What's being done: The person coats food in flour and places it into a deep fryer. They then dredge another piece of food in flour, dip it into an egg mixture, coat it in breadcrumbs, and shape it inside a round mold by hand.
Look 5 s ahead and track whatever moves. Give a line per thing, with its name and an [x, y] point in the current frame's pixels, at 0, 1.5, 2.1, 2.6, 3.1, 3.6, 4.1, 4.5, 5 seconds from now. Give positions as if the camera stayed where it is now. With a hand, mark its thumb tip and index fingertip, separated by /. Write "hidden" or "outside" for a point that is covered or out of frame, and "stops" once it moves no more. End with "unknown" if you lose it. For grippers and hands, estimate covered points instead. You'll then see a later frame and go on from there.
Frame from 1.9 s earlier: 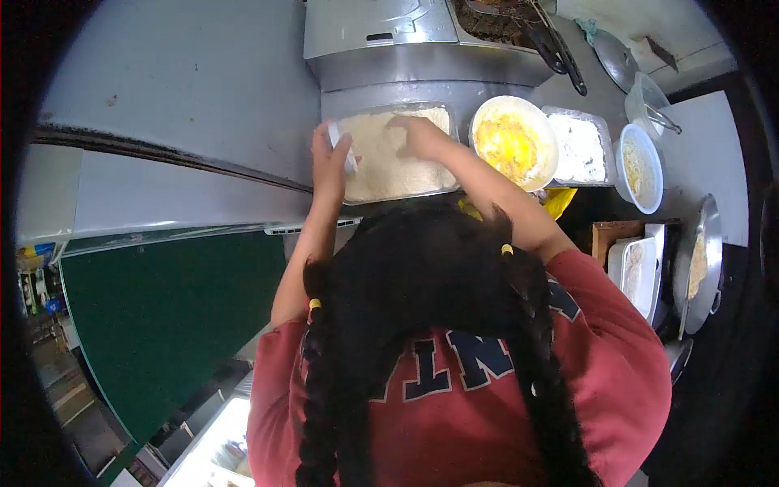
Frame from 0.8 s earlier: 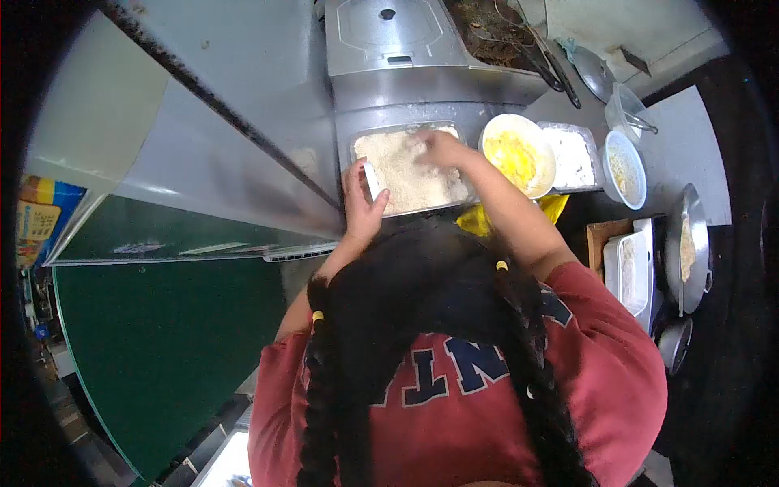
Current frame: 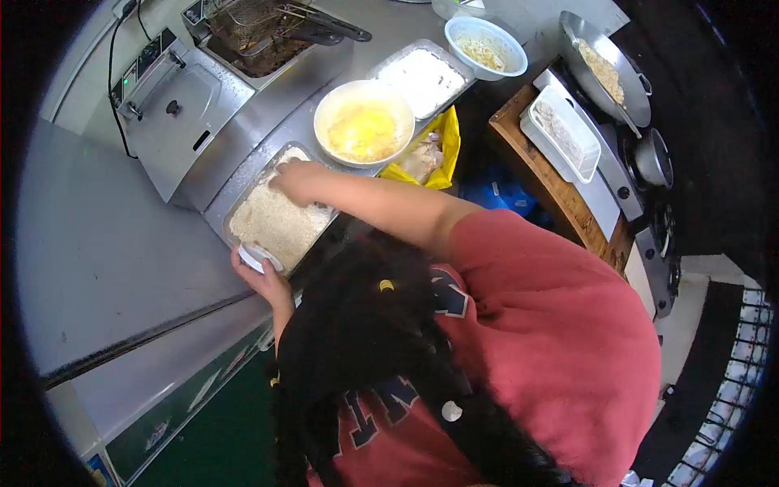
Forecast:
round white plastic mold: [258, 258] [254, 258] [252, 257] [258, 229] [248, 235] [237, 241] [263, 219] [260, 217] [258, 215]
small clear plastic scoop: hidden [267, 227] [250, 224] [231, 220] [235, 218] [238, 216] [241, 214] [238, 203] [241, 202]
left hand: [264, 252]/[237, 242] [266, 255]/[234, 246] [262, 256]/[233, 246] [224, 239]/[242, 206] [216, 243]/[231, 210] [206, 256]/[222, 218] [232, 228]/[247, 199] [230, 223]/[245, 195] [227, 224]/[245, 194]
right hand: [295, 192]/[278, 182] [281, 225]/[263, 216] [293, 225]/[282, 215] [239, 219]/[221, 217] [251, 202]/[235, 206] [305, 227]/[285, 219] [250, 212]/[235, 213] [246, 200]/[232, 203] [247, 194]/[235, 198]

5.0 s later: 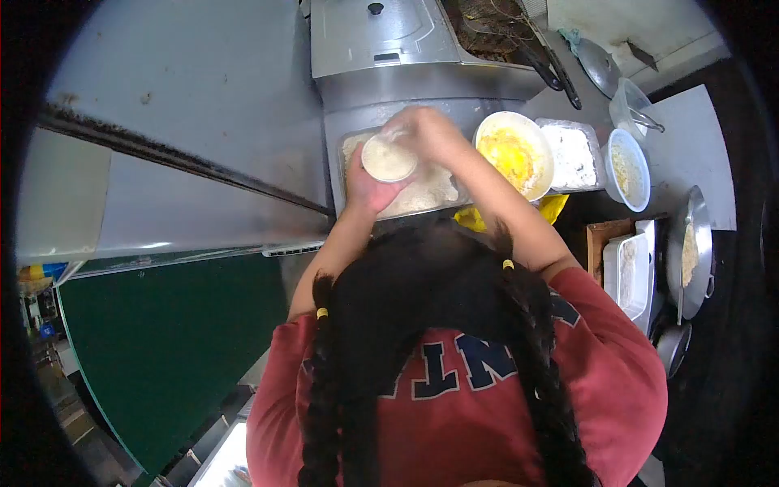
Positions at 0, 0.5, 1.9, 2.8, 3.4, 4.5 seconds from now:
round white plastic mold: [389, 157] [357, 187] [413, 156] [367, 157] [391, 156] [410, 159]
small clear plastic scoop: [391, 136] hidden [385, 123] [421, 163] [394, 135] [393, 126]
left hand: [358, 141]/[391, 131] [322, 171]/[366, 158] [385, 128]/[420, 125] [334, 144]/[374, 131] [363, 144]/[391, 132] [375, 140]/[413, 134]
right hand: [402, 135]/[389, 129] [417, 163]/[401, 141] [381, 122]/[385, 124] [419, 199]/[408, 174] [403, 143]/[389, 135] [389, 116]/[398, 126]

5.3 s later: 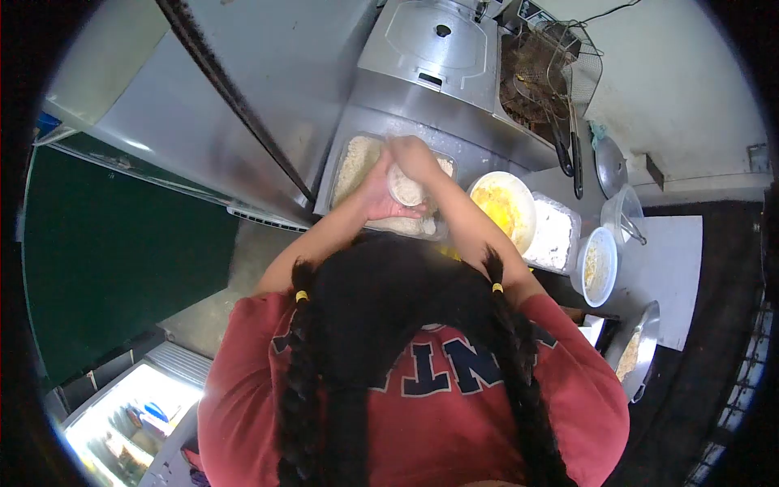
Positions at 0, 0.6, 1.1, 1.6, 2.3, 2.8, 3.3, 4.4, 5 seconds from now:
round white plastic mold: [408, 183] [405, 183] [408, 185] [407, 185] [387, 164] [361, 150] [383, 165] [400, 184] [404, 186]
small clear plastic scoop: hidden hidden [395, 141] [395, 144] [407, 131] [412, 149] [417, 168] hidden hidden
left hand: [387, 145]/[428, 166] [379, 143]/[419, 159] [390, 151]/[427, 168] [387, 147]/[426, 165] [366, 139]/[405, 144] [338, 127]/[378, 128] [359, 144]/[389, 140] [378, 149]/[417, 168] [381, 148]/[416, 163]
right hand: [389, 135]/[393, 150] [390, 133]/[396, 147] [387, 136]/[395, 154] [388, 140]/[396, 152] [411, 115]/[399, 123] [390, 209]/[389, 178] [414, 166]/[409, 154] [390, 139]/[392, 152] [396, 137]/[397, 148]

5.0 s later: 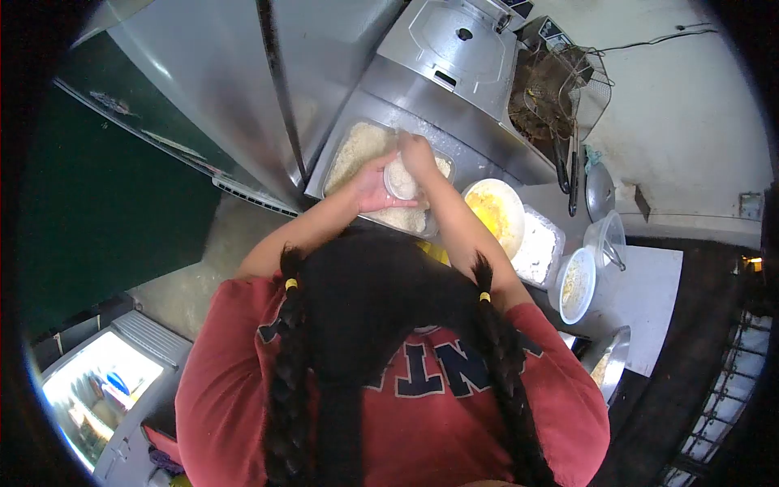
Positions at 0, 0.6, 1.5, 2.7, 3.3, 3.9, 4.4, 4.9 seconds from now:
left hand: [387, 136]/[418, 157] [385, 138]/[421, 164] [386, 141]/[419, 165] [385, 141]/[416, 168] [385, 141]/[417, 168] [383, 137]/[419, 171] [387, 142]/[417, 170] [391, 144]/[421, 179]

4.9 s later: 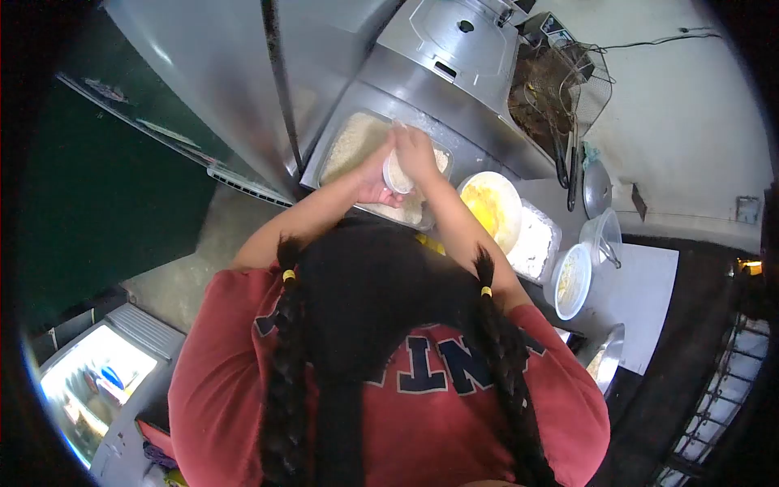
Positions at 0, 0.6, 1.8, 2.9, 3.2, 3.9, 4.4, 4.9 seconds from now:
round white plastic mold: [399, 172] [400, 177] [402, 179] [399, 179] [402, 176] [398, 177] [378, 139] [390, 151]
left hand: [389, 134]/[419, 170] [395, 135]/[424, 172] [396, 134]/[422, 165] [388, 134]/[420, 166] [396, 135]/[420, 175] [396, 137]/[417, 170] [356, 107]/[399, 123] [369, 122]/[399, 131]
right hand: [398, 123]/[392, 136] [401, 126]/[398, 136] [406, 127]/[403, 134] [403, 124]/[396, 139] [397, 121]/[395, 138] [407, 128]/[399, 139] [390, 201]/[393, 173] [407, 154]/[398, 139]

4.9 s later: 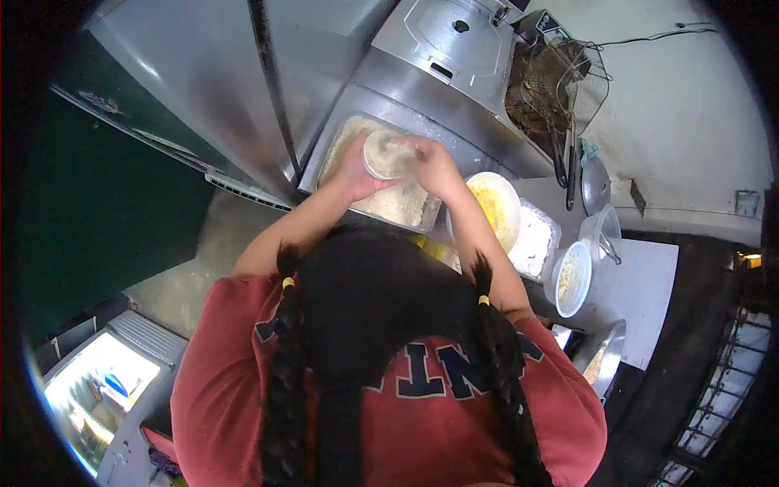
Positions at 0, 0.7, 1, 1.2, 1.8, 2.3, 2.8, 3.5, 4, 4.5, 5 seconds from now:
round white plastic mold: [387, 155] [395, 178] [396, 166] [390, 171] [398, 180] [396, 179] [416, 172] [395, 159] [399, 164] [399, 178] [403, 179]
small clear plastic scoop: [405, 155] [399, 136] [397, 128] hidden hidden hidden hidden hidden [414, 126] [404, 136] [405, 134]
left hand: [365, 126]/[396, 134] [383, 138]/[418, 156] [382, 135]/[412, 149] [386, 139]/[415, 146] [391, 145]/[424, 163] [396, 144]/[418, 162] [422, 190]/[416, 145] [378, 137]/[406, 138] [380, 137]/[412, 141] [387, 142]/[417, 162] [392, 147]/[422, 173]
right hand: [404, 158]/[394, 142] [383, 130]/[385, 143] [398, 122]/[390, 123] [384, 132]/[380, 117] [391, 134]/[390, 149] [392, 132]/[392, 133] [426, 160]/[404, 152] [415, 141]/[407, 143] [413, 120]/[410, 131] [405, 126]/[403, 143] [406, 125]/[401, 141]

